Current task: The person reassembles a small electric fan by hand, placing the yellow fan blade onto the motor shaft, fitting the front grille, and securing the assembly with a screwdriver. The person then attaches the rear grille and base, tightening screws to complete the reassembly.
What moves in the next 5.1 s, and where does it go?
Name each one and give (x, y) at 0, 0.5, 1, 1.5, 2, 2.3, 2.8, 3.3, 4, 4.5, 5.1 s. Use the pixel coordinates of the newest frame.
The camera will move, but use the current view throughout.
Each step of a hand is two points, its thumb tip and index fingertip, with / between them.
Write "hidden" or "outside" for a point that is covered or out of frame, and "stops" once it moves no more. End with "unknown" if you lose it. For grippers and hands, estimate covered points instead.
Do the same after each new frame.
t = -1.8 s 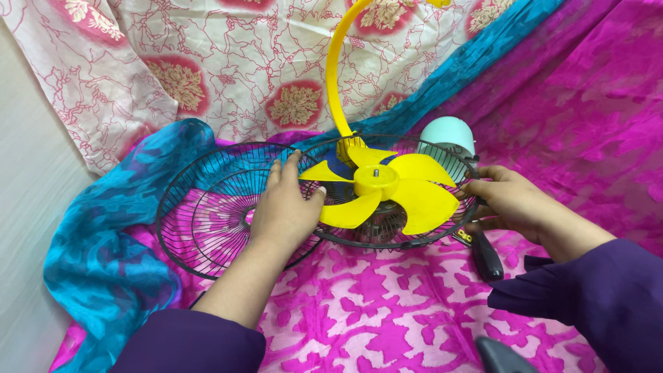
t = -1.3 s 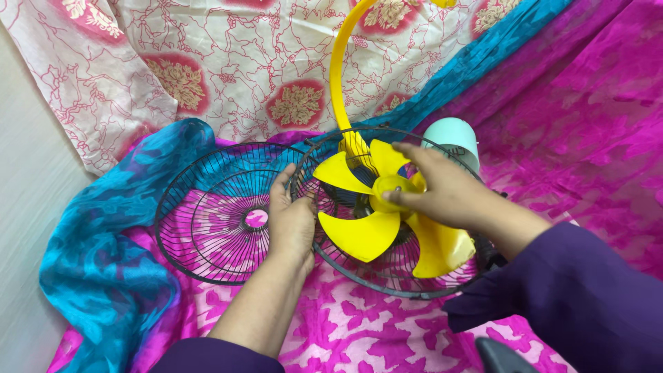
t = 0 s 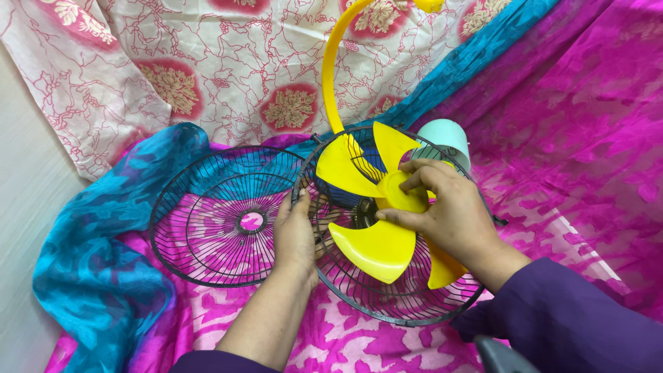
yellow five-blade fan propeller: (403, 193) (398, 191) (440, 152) (418, 184) (395, 206) (395, 203) (398, 207) (400, 201) (401, 207) (392, 201) (393, 202)
left hand: (304, 191)/(311, 185) (299, 194)/(304, 188) (298, 194)/(307, 196) (297, 198)/(304, 197) (299, 197)/(309, 189) (299, 199)/(307, 191) (303, 195)/(313, 187) (301, 195)/(311, 187) (305, 190)/(317, 184) (298, 195)/(305, 189) (299, 194)/(309, 187)
right hand: (384, 217)/(410, 189) (382, 220)/(397, 178) (430, 175)/(454, 147) (411, 208)/(427, 180) (378, 230)/(405, 188) (391, 228)/(394, 190) (403, 239)/(388, 178) (394, 225)/(403, 172) (388, 215)/(402, 167) (392, 232)/(397, 174) (407, 235)/(400, 180)

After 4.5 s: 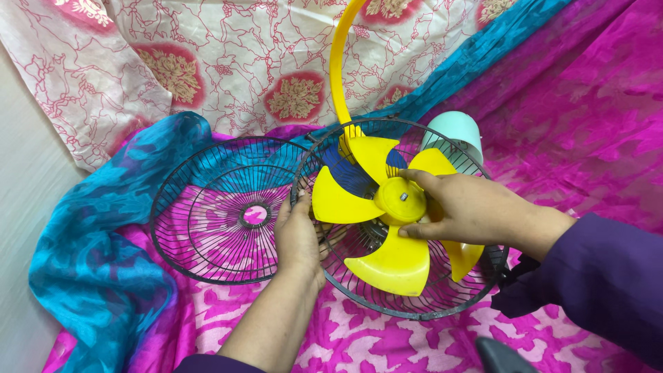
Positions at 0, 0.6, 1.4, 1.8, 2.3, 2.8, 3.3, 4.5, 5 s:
yellow five-blade fan propeller: (401, 200) (401, 201) (407, 208) (396, 192) (396, 191) (397, 191) (395, 188) (399, 198) (402, 208)
left hand: (304, 192)/(310, 186) (305, 191)/(315, 184) (315, 187)/(325, 182) (301, 194)/(308, 190) (301, 195)/(309, 191) (302, 196)/(306, 192) (300, 195)/(309, 189) (306, 198)/(312, 192) (308, 200)/(316, 210)
right hand: (401, 232)/(406, 172) (415, 236)/(409, 179) (377, 188)/(363, 157) (416, 199)/(402, 172) (386, 207)/(395, 178) (387, 220)/(400, 162) (386, 219)/(392, 164) (401, 200)/(415, 144) (494, 164)/(500, 166)

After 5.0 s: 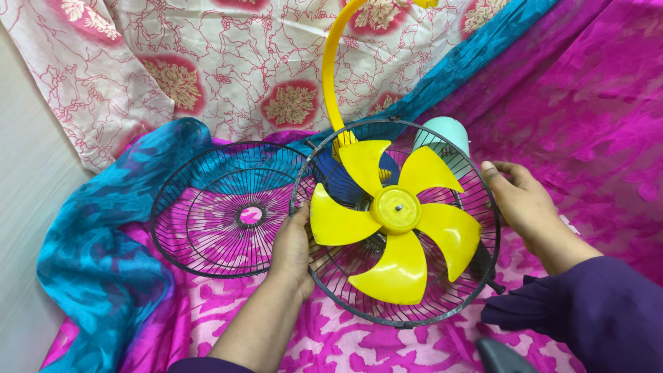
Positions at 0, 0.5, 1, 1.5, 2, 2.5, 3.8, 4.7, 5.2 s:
yellow five-blade fan propeller: (397, 209) (379, 191) (321, 160) (292, 158) (330, 169) (365, 194) (373, 165) (364, 134) (340, 97)
black wire rear grille with motor: (396, 221) (382, 205) (314, 169) (277, 162) (313, 165) (352, 184) (370, 146) (360, 118) (331, 92)
fan stand with curved yellow arm and blue base: (346, 148) (346, 148) (346, 148) (315, 132) (331, 115) (331, 115) (331, 115) (344, 186) (342, 173)
left hand: (305, 202)/(314, 213) (286, 207)/(316, 221) (211, 197)/(242, 202) (163, 199)/(177, 175) (206, 181)/(212, 154) (262, 160)/(269, 149) (237, 133)/(289, 146) (211, 114)/(270, 129) (173, 85)/(232, 113)
right hand: (485, 166)/(492, 169) (482, 144)/(460, 161) (428, 79)/(395, 105) (364, 160)/(355, 164) (387, 162)/(360, 181) (465, 127)/(412, 149) (483, 107)/(439, 137) (375, 165)/(341, 172) (373, 179)/(359, 174)

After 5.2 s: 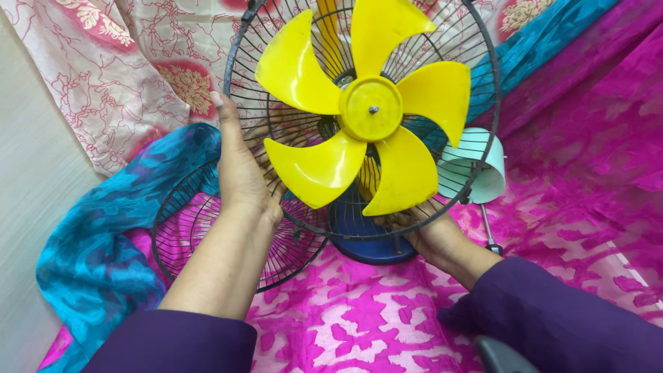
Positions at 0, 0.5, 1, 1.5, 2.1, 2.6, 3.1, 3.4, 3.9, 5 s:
yellow five-blade fan propeller: (371, 109) (326, 94) (315, 102) (308, 124) (304, 133) stops
black wire rear grille with motor: (363, 104) (313, 99) (306, 112) (302, 135) (300, 142) stops
fan stand with curved yellow arm and blue base: (369, 186) (371, 197) (367, 219) (372, 232) (369, 234) (377, 232) (381, 238) (384, 238) (388, 240) (381, 239)
small yellow plastic clamp: (463, 243) (463, 243) (463, 243) (463, 243) (463, 243) (463, 243) (463, 243) (463, 243) (465, 239) (402, 169)
left hand: (210, 96)/(267, 123) (178, 99)/(243, 122) (187, 125)/(241, 129) (195, 145)/(252, 151) (234, 164)/(265, 160) (372, 213)/(361, 193) (390, 173)/(402, 188) (392, 174)/(410, 189) (394, 172)/(411, 191) (373, 162)/(395, 182)
right hand: (405, 194)/(391, 188) (411, 202)/(396, 193) (386, 203)/(386, 194) (387, 194)/(396, 189) (379, 193)/(394, 188) (381, 189)/(393, 185) (420, 189)/(418, 176) (502, 198)/(492, 192) (466, 242)/(468, 227) (404, 151)/(401, 156)

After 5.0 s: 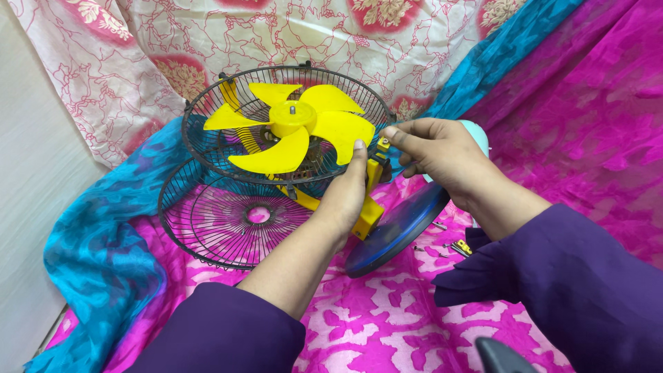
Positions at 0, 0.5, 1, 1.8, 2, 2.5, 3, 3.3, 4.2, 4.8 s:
small yellow plastic clamp: (383, 144) (378, 155) (383, 153) (380, 151) (381, 151) (381, 153) (380, 154) (382, 157) (388, 159) (389, 157)
black-handled screwdriver: (478, 244) (478, 244) (478, 244) (478, 244) (478, 244) (478, 244) (478, 244) (478, 244) (483, 250) (506, 214)
left hand: (358, 144)/(381, 166) (359, 144)/(379, 170) (360, 146)/(374, 170) (366, 143)/(375, 162) (366, 141)/(375, 158) (371, 145)/(379, 158) (372, 149)/(382, 166) (377, 147)/(380, 164) (376, 154)/(391, 182) (379, 151)/(392, 182)
right hand: (388, 132)/(386, 138) (383, 146)/(388, 151) (384, 140)/(386, 146) (384, 136)/(389, 142) (384, 136)/(390, 140) (383, 140)/(388, 143) (385, 145)/(385, 145) (382, 145)/(385, 145) (467, 242)/(487, 214) (488, 200)/(473, 202)

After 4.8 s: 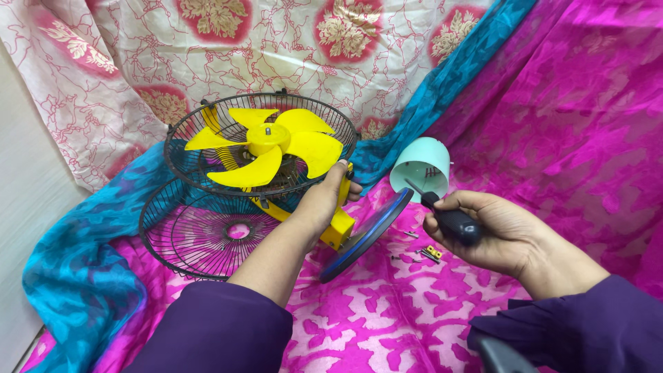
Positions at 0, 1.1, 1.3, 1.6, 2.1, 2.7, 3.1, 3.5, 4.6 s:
black wire rear grille with motor: (261, 145) (250, 143) stops
black-handled screwdriver: (440, 210) (358, 94) (369, 100) (381, 82) (334, 51) (282, 38) (284, 43) (293, 43) (292, 47)
right hand: (440, 204)/(430, 207) (413, 43)/(457, 1) (425, 49)/(480, 7) (411, 59)/outside (375, 44)/outside (341, 49)/outside (328, 58)/(348, 31) (335, 62)/(344, 51) (329, 66)/(343, 60)

